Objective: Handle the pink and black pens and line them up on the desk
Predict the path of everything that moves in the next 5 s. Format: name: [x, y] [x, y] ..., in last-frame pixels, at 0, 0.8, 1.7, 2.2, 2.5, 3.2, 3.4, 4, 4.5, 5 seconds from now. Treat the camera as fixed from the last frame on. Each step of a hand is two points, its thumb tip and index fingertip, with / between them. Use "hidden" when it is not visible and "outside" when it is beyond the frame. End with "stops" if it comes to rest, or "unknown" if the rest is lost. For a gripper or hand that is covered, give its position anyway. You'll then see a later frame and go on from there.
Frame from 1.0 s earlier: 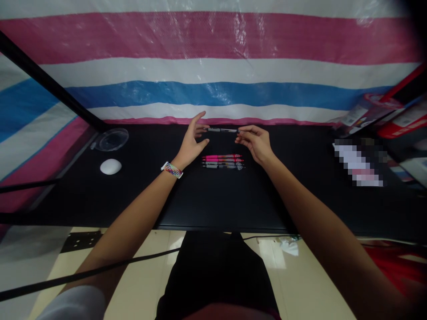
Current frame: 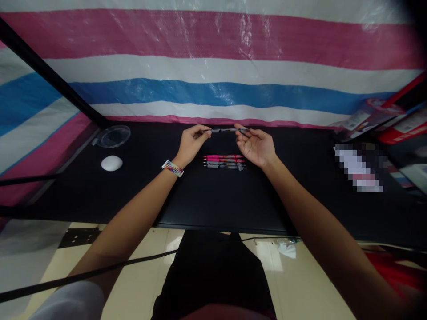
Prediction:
black pen with grey grip: [225, 131] [226, 129] [226, 129] [226, 130] [227, 130] [226, 137] [226, 144] [226, 153] [225, 154] hidden
left hand: [211, 132]/[212, 132] [212, 132]/[212, 131] [212, 132]/[211, 132] [213, 132]/[211, 132] [213, 132]/[212, 132] [216, 136]/[214, 130] [218, 142]/[218, 144] [217, 152]/[217, 152] [216, 152]/[218, 153] [217, 147]/[217, 152]
right hand: [248, 129]/[237, 128] [248, 127]/[238, 127] [246, 126]/[239, 127] [248, 129]/[244, 126] [247, 129]/[242, 126] [236, 138]/[239, 137] [238, 148]/[237, 145] [237, 153]/[235, 155] [237, 154]/[235, 156] [221, 164]/[224, 170]

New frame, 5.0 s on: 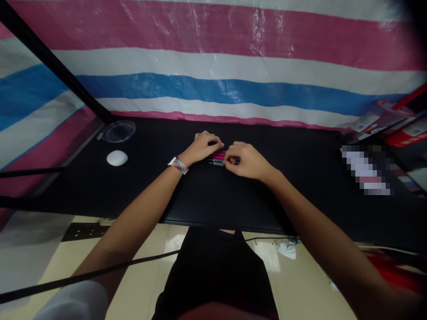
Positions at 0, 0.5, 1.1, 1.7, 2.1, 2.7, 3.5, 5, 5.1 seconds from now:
black pen with grey grip: [230, 164] [229, 174] [231, 140] [232, 132] [230, 130] [231, 129] [230, 128] [232, 125] [232, 125]
left hand: [223, 145]/[223, 149] [223, 141]/[223, 148] [228, 136]/[227, 137] [219, 130]/[222, 132] [221, 127]/[218, 132] [217, 126]/[215, 133] [212, 128]/[212, 125] stops
right hand: [227, 162]/[230, 167] [222, 174]/[222, 174] [232, 142]/[232, 138] [243, 132]/[243, 129] [244, 131]/[243, 128] [247, 129]/[247, 128] [251, 130]/[250, 127] [258, 129]/[257, 127] [257, 127]/[257, 127]

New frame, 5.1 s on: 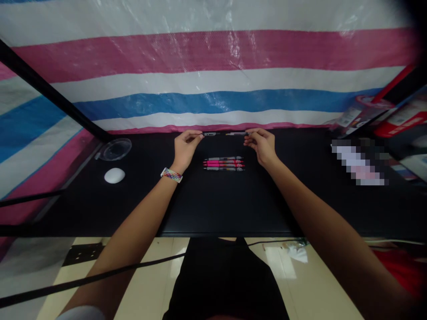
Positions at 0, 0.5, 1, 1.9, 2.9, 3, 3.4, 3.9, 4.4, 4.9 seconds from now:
left hand: [203, 136]/[201, 134] [208, 139]/[206, 137] [206, 133]/[202, 147] [211, 141]/[208, 128] [210, 136]/[210, 135] [209, 136]/[210, 134] [211, 137]/[211, 134] [211, 137]/[211, 135] [213, 138]/[214, 141] [215, 140]/[214, 142]
right hand: [247, 133]/[247, 133] [241, 136]/[242, 134] [237, 139]/[236, 135] [237, 139]/[236, 136] [246, 132]/[234, 132] [245, 132]/[234, 130] [245, 130]/[235, 131] [247, 128]/[236, 129] [236, 130]/[233, 134] [235, 131]/[232, 134]

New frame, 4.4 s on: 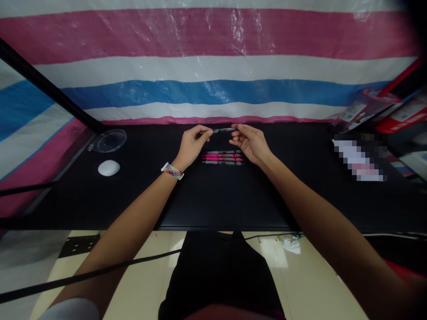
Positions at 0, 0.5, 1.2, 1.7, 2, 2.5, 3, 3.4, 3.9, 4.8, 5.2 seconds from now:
black pen with grey grip: [223, 131] [221, 132] [224, 145] stops
black pen with grey grip: [222, 163] [222, 163] [222, 163] [222, 163] [222, 163] [222, 163] [222, 163] [221, 165] [221, 163] [221, 132] [220, 133]
left hand: [213, 131]/[213, 134] [215, 133]/[213, 136] [215, 144]/[217, 145] [215, 146]/[219, 145] [213, 136]/[217, 139] [212, 131]/[218, 139] [209, 130]/[215, 139] [204, 127]/[210, 137] [209, 128]/[213, 139] [212, 135]/[214, 132] [207, 124]/[208, 140]
right hand: [236, 123]/[233, 127] [235, 123]/[233, 127] [232, 147]/[232, 146] [233, 145]/[230, 145] [236, 133]/[231, 133] [235, 133]/[231, 135] [226, 143]/[227, 151] [213, 167]/[217, 166] [218, 165]/[217, 166] [236, 131]/[237, 131] [234, 132]/[234, 130]

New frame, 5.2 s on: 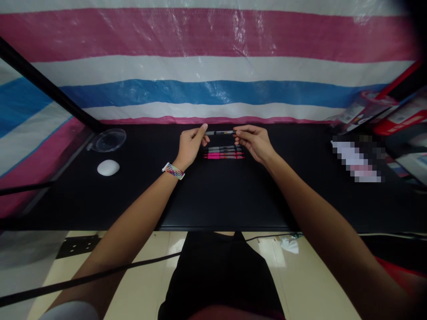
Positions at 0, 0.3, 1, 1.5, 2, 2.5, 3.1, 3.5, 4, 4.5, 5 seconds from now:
left hand: [208, 124]/[209, 139] [211, 127]/[211, 135] [208, 127]/[205, 137] [202, 129]/[203, 126] [203, 129]/[202, 126] [206, 128]/[205, 137] [210, 130]/[207, 118] [209, 128]/[208, 141] [211, 131]/[209, 128] stops
right hand: [235, 132]/[235, 130] [236, 131]/[237, 129] [239, 131]/[239, 129] [245, 130]/[246, 127] [247, 131]/[247, 126] [238, 132]/[238, 128] [236, 133]/[236, 129] [237, 133]/[237, 129] [238, 132]/[237, 126] [243, 128]/[236, 125] [247, 122]/[235, 123]

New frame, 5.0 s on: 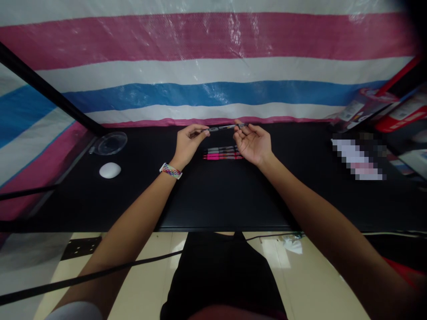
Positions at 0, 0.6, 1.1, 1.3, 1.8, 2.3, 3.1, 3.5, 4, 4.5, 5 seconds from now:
black pen with grey grip: [223, 128] [223, 128] [223, 128] [224, 128] [224, 129] [222, 131] [223, 146] stops
pink pen: [223, 157] [223, 157] [223, 157] [223, 157] [223, 157] [223, 157] [223, 157] [223, 158] [222, 164] [223, 141] [221, 136]
left hand: [211, 131]/[209, 129] [211, 132]/[209, 130] [209, 132]/[208, 129] [211, 132]/[209, 131] [211, 133]/[208, 131] [210, 134]/[208, 131] [211, 144]/[212, 146] [211, 143]/[213, 144] [215, 140]/[215, 144] [217, 139]/[216, 142] [208, 129]/[207, 144]
right hand: [245, 123]/[234, 124] [243, 125]/[236, 123] [240, 124]/[233, 124] [243, 123]/[235, 123] [245, 124]/[238, 122] [239, 126]/[234, 128] [235, 145]/[231, 146] [224, 156]/[225, 159] [223, 165]/[223, 166] [226, 142]/[230, 145] [232, 135]/[230, 134]

